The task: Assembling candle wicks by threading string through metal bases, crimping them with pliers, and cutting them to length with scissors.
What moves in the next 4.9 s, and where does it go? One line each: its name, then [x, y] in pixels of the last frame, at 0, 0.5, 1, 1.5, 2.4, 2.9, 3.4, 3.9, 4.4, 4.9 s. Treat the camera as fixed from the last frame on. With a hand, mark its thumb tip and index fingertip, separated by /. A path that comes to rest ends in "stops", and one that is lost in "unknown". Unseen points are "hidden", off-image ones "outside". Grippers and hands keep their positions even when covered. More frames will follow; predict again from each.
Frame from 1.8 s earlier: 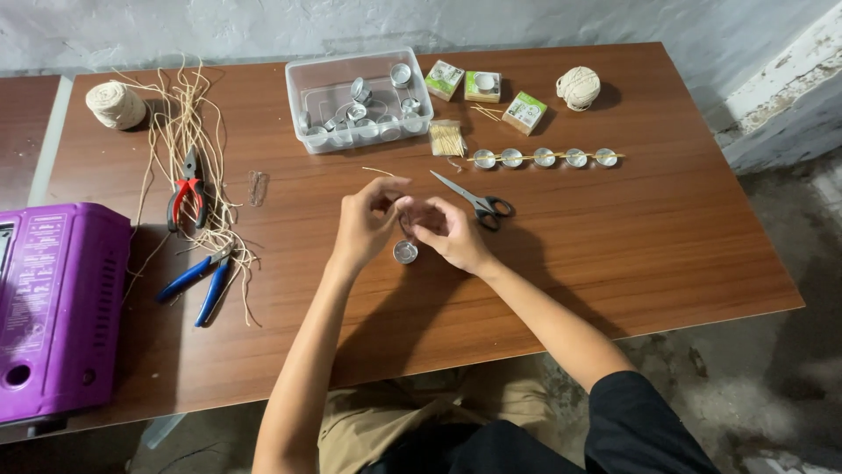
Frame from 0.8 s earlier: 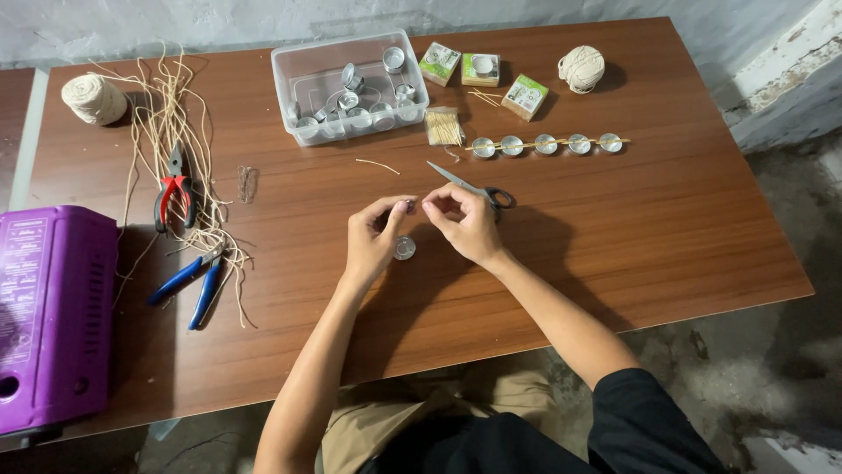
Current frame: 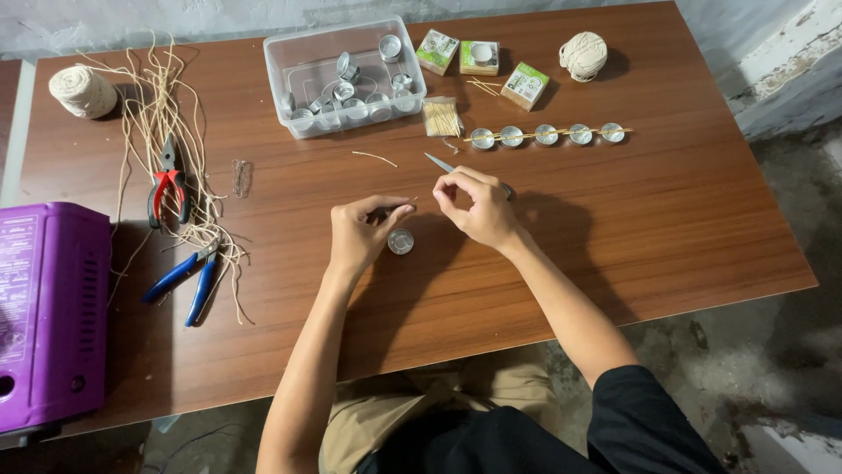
black-handled scissors: [450, 169] [450, 169] [469, 198] [467, 210] [397, 263] [403, 246] [413, 236] [413, 236] [428, 233] [445, 211]
small dark wire bundle with string: [400, 207] [383, 200] [356, 188] [357, 189] [372, 205] [374, 205] [378, 208] [379, 208] [365, 197] [344, 185]
left hand: [413, 209]/[411, 201] [398, 194]/[394, 189] [368, 182]/[362, 176] [365, 183]/[356, 182] [390, 197]/[380, 196] [393, 199]/[384, 198] [398, 203]/[393, 200] [399, 203]/[394, 199] [380, 191]/[371, 190] [345, 184]/[345, 178]
right hand: [437, 190]/[434, 193] [463, 183]/[456, 166] [485, 217]/[482, 189] [489, 229]/[486, 208] [420, 245]/[427, 235] [416, 243]/[424, 238] [422, 241]/[424, 238] [424, 237]/[422, 233] [426, 225]/[427, 213] [468, 208]/[463, 175]

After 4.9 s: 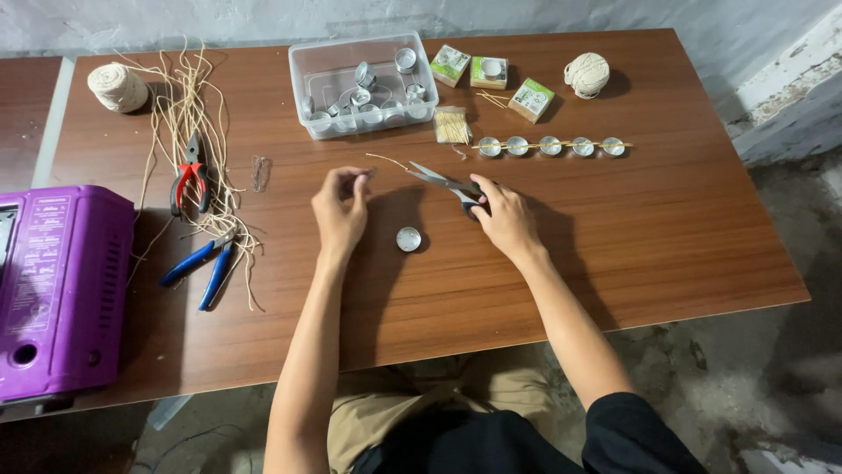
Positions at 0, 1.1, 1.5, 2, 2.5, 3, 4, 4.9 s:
black-handled scissors: [459, 190] [492, 195] [473, 193] stops
small dark wire bundle with string: [360, 178] [296, 191] [298, 202] stops
left hand: [361, 178]/[361, 173] [290, 195]/[270, 186] [360, 193]/[351, 185] [365, 191]/[358, 184] stops
right hand: [474, 209]/[471, 177] [513, 209]/[504, 193] [477, 132]/[476, 124] [440, 136]/[453, 123] [435, 130]/[456, 121] [448, 152]/[461, 139] [463, 152]/[465, 145] [465, 151]/[471, 149]

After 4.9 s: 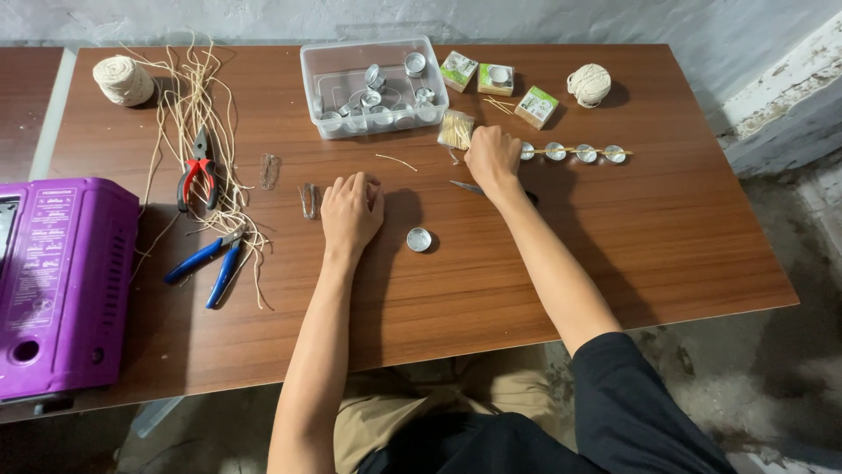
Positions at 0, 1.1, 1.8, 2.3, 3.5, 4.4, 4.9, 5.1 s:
pair of wooden toothpicks: hidden [434, 194] [406, 183] [409, 188] [423, 203] [405, 194] stops
left hand: [377, 193]/[373, 186] [423, 197]/[422, 188] [415, 187]/[409, 185] [420, 188]/[414, 184] [434, 212]/[427, 202] [414, 200]/[409, 194] [409, 197]/[403, 187] [410, 194]/[403, 185]
right hand: [474, 154]/[480, 153] [446, 209]/[447, 202] [419, 195]/[413, 184] [419, 201]/[416, 195] [428, 198]/[426, 192] [429, 170]/[426, 163] [417, 169]/[426, 167] [418, 179]/[424, 178]

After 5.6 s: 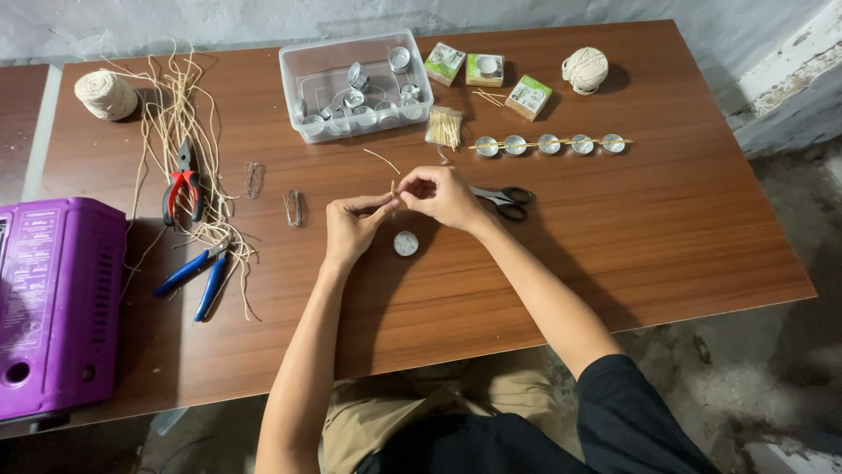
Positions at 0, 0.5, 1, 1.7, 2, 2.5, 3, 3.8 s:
left hand: [404, 202]/[395, 192] [404, 202]/[399, 196] [399, 199]/[400, 210] [403, 199]/[403, 193] [406, 203]/[406, 196] [405, 202]/[408, 196] [397, 195]/[400, 193] [391, 196]/[395, 193]

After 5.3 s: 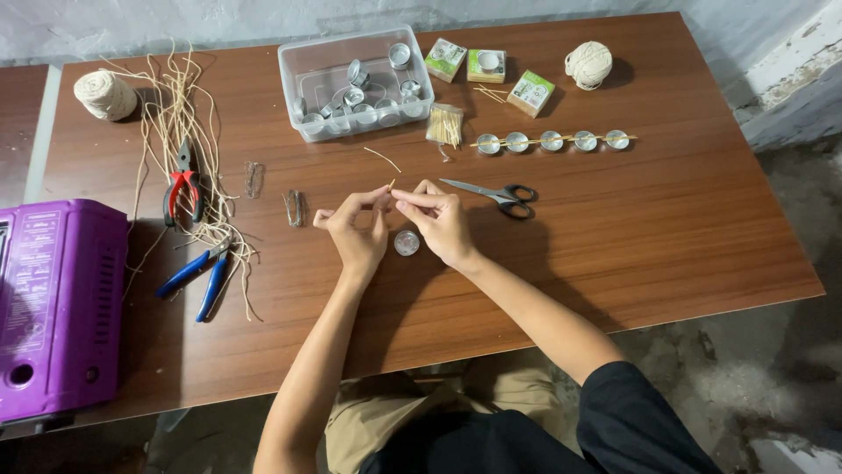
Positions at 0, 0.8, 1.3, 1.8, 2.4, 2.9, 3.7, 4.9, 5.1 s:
pair of wooden toothpicks: [389, 190] [385, 190] [411, 203] [408, 213] [408, 209] [407, 220] [396, 198] [404, 205] [402, 204]
left hand: [385, 193]/[391, 189] [380, 193]/[388, 194] [407, 210]/[409, 204] [408, 216]/[404, 214] [403, 212]/[403, 210] [400, 223]/[397, 222] [387, 201]/[388, 199] [407, 206]/[400, 204] [403, 204]/[399, 203]
right hand: [399, 204]/[394, 188] [400, 197]/[395, 192] [412, 189]/[414, 191] [412, 211]/[423, 211] [410, 211]/[415, 211] [409, 214]/[422, 213] [398, 205]/[398, 199] [410, 206]/[412, 199] [409, 206]/[409, 201]

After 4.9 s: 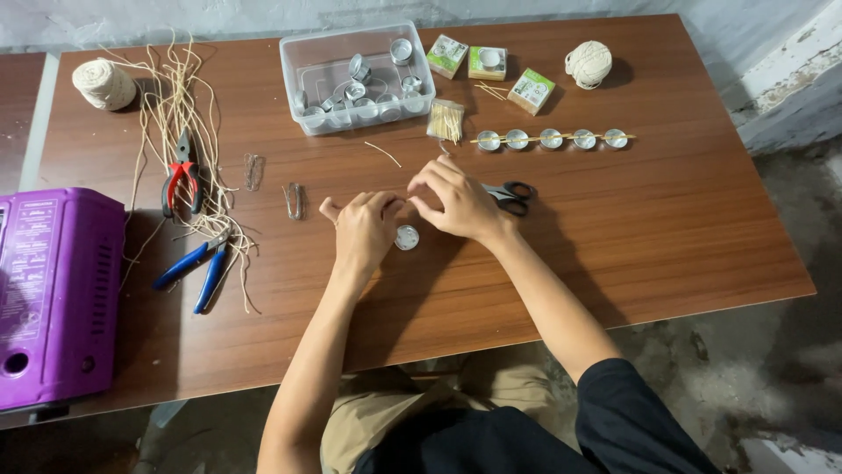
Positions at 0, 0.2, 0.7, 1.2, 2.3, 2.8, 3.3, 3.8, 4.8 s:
red and black pliers: [183, 172] [183, 172] [183, 172] [183, 172] [183, 172] [183, 172] [183, 172] [175, 163] [473, 130]
left hand: [408, 200]/[401, 198] [404, 197]/[400, 197] [406, 202]/[401, 203] [409, 211]/[410, 209] [400, 197]/[397, 199] [394, 197]/[386, 184] [219, 182]/[161, 170] [194, 182]/[152, 204] [400, 200]/[389, 194]
right hand: [411, 200]/[413, 193] [409, 200]/[410, 196] [407, 202]/[401, 200] [421, 212]/[411, 205] [404, 193]/[404, 194] [404, 190]/[402, 193] [410, 192]/[410, 189] [426, 169]/[426, 159] [456, 135]/[453, 129]

